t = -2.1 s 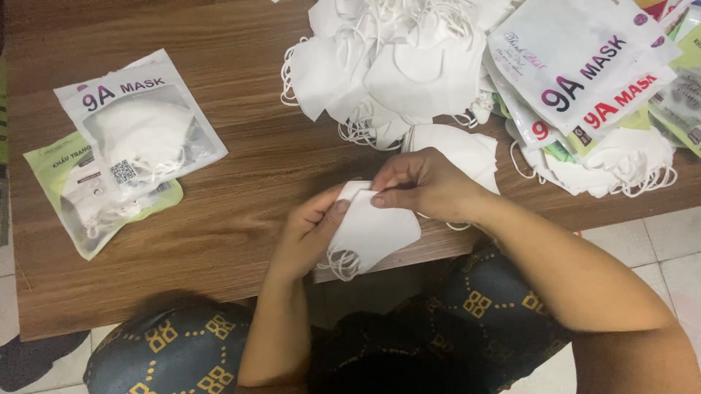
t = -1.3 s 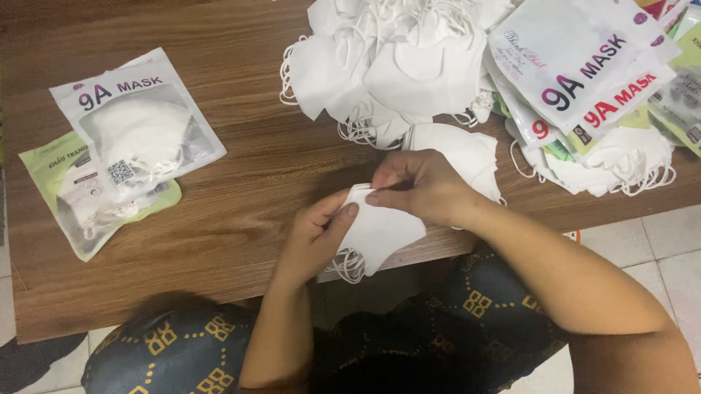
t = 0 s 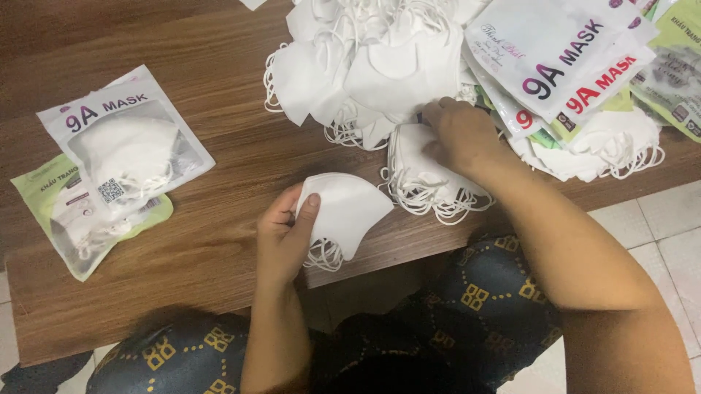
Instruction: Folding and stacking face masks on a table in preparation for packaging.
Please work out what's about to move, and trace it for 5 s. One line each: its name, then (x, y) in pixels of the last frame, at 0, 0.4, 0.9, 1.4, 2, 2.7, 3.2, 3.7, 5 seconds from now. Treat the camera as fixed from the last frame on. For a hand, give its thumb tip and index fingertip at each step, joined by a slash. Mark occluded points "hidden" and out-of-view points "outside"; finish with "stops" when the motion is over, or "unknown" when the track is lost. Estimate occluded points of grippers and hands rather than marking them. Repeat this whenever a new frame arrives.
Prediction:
stack of folded white masks: (343, 211) (342, 209) (343, 211) (364, 217) (368, 215) (358, 204) (350, 205) (340, 196) (355, 202)
white folded face mask: (429, 162) (438, 152) (383, 212) (366, 219) (367, 215) (353, 203) (343, 204) (331, 197) hidden
white folded face mask: hidden hidden (447, 147) (447, 147) (447, 147) (447, 147) (447, 147) (428, 171) (355, 202)
left hand: (314, 194)/(317, 181) (314, 193)/(318, 181) (331, 196)/(337, 181) (332, 195)/(346, 182) (332, 192)/(347, 179) (330, 194)/(333, 180) (320, 191)/(322, 175) (316, 186)/(317, 170) (332, 197)/(330, 178)
right hand: (430, 148)/(427, 122) (442, 123)/(438, 106) (378, 193)/(373, 183) (370, 195)/(370, 188) (368, 193)/(370, 187) (395, 156)/(393, 141) (432, 154)/(436, 127) (431, 145)/(422, 139) (401, 154)/(396, 144)

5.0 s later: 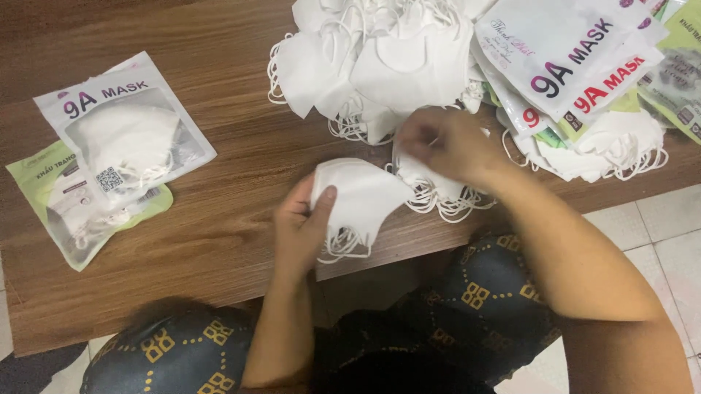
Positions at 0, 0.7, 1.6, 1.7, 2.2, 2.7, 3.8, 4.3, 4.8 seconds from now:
stack of folded white masks: (359, 198) (347, 196) (365, 208) (365, 208) (373, 209) (349, 195) (347, 195) (366, 209) (368, 209)
white folded face mask: (433, 175) (433, 175) (382, 216) (381, 217) (381, 213) (348, 195) (342, 190) hidden hidden
white folded face mask: hidden hidden (451, 147) (451, 147) (451, 147) (451, 147) (391, 206) (377, 215) (377, 216)
left hand: (336, 193)/(334, 174) (320, 184)/(319, 168) (341, 190)/(348, 174) (339, 189)/(348, 175) (359, 200)/(355, 177) (321, 186)/(319, 170) (336, 191)/(334, 173) (341, 190)/(349, 175) (340, 190)/(349, 183)
right hand: (407, 151)/(402, 141) (434, 148)/(433, 129) (373, 198)/(368, 189) (373, 196)/(370, 188) (371, 194)/(370, 187) (433, 149)/(433, 129) (391, 194)/(382, 181) (371, 198)/(372, 195) (366, 196)/(369, 192)

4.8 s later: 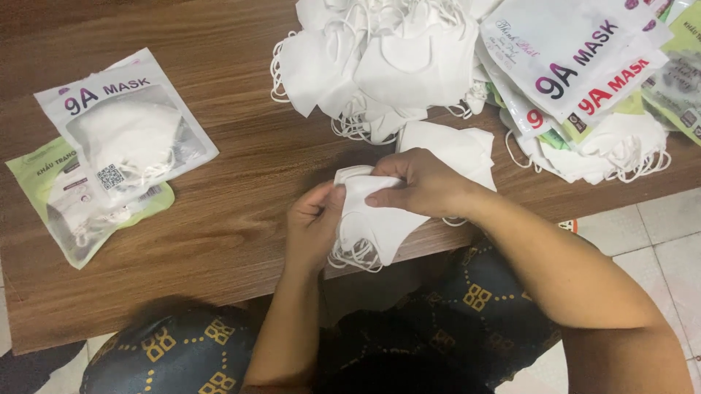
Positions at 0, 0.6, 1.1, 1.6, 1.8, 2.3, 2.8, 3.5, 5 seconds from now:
stack of folded white masks: (370, 209) (354, 195) (346, 193) (346, 193) (345, 194) (343, 193) (342, 193) (359, 203) (367, 206)
white folded face mask: (380, 216) (354, 195) (346, 193) (346, 193) (345, 194) (343, 193) (340, 191) hidden hidden
white folded face mask: (455, 150) (455, 150) (455, 150) (455, 150) (436, 164) (442, 160) (408, 205) (387, 223) (381, 217)
left hand: (343, 190)/(351, 182) (330, 187)/(330, 172) (319, 182)/(317, 169) (317, 183)/(316, 170) (317, 183)/(315, 169) (318, 181)/(315, 168) (327, 182)/(326, 169) (339, 187)/(347, 175) (336, 184)/(347, 175)
right hand: (368, 195)/(372, 192) (419, 153)/(419, 139) (432, 155)/(433, 132) (435, 145)/(433, 120) (439, 139)/(435, 123) (452, 123)/(444, 113) (403, 168)/(391, 165) (374, 191)/(369, 192) (371, 177)/(365, 176)

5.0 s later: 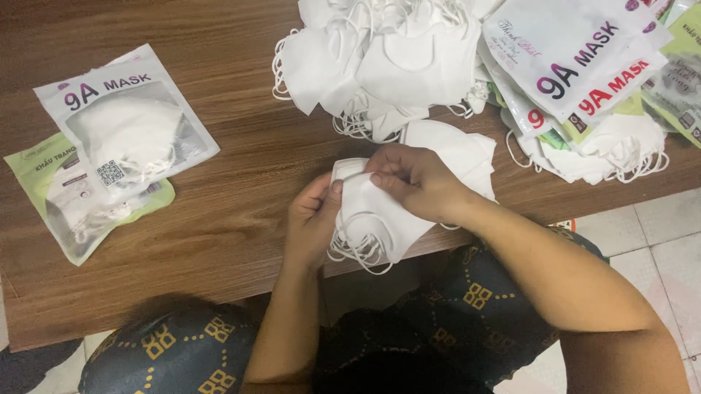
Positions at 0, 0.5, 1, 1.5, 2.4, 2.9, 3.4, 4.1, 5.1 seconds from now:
stack of folded white masks: (368, 204) (370, 204) (374, 204) (330, 166) (308, 167) (319, 194) (362, 203) (348, 170) (332, 186)
white folded face mask: (383, 213) (386, 213) (385, 208) (330, 166) (308, 167) hidden hidden hidden hidden
white folded face mask: (457, 152) (457, 152) (457, 152) (457, 152) (415, 137) (365, 193) (371, 200) (350, 163) hidden
white folded face mask: hidden hidden hidden hidden hidden hidden (468, 130) (468, 130) (350, 163)
left hand: (338, 181)/(349, 172) (366, 197)/(355, 172) (356, 192)/(350, 174) (293, 155)/(296, 140) (283, 158)/(271, 140) (310, 173)/(317, 161) (351, 179)/(354, 182) (313, 146)/(323, 149) (319, 163)/(325, 160)
right hand: (373, 175)/(366, 173) (376, 173)/(371, 173) (385, 168)/(380, 166) (421, 161)/(429, 115) (427, 122)/(420, 103) (370, 166)/(369, 158) (380, 178)/(376, 167) (431, 149)/(433, 128) (372, 161)/(368, 151)

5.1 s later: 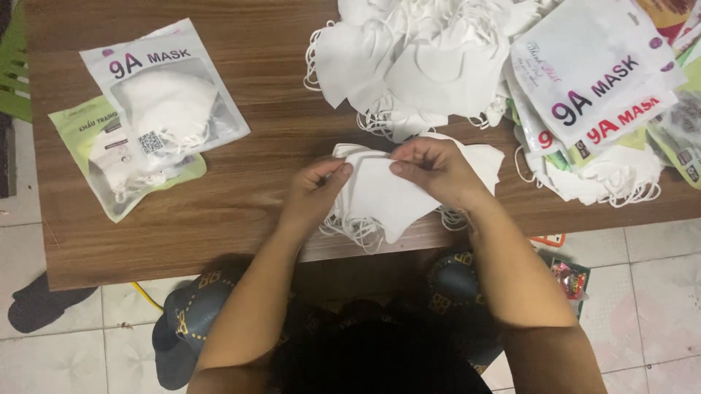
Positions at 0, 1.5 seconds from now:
white folded face mask: (389, 195) (362, 175)
white folded face mask: (473, 164) (446, 168)
left hand: (348, 167)/(352, 164) (337, 169)/(337, 164)
right hand: (394, 171)/(391, 161) (446, 148)/(454, 144)

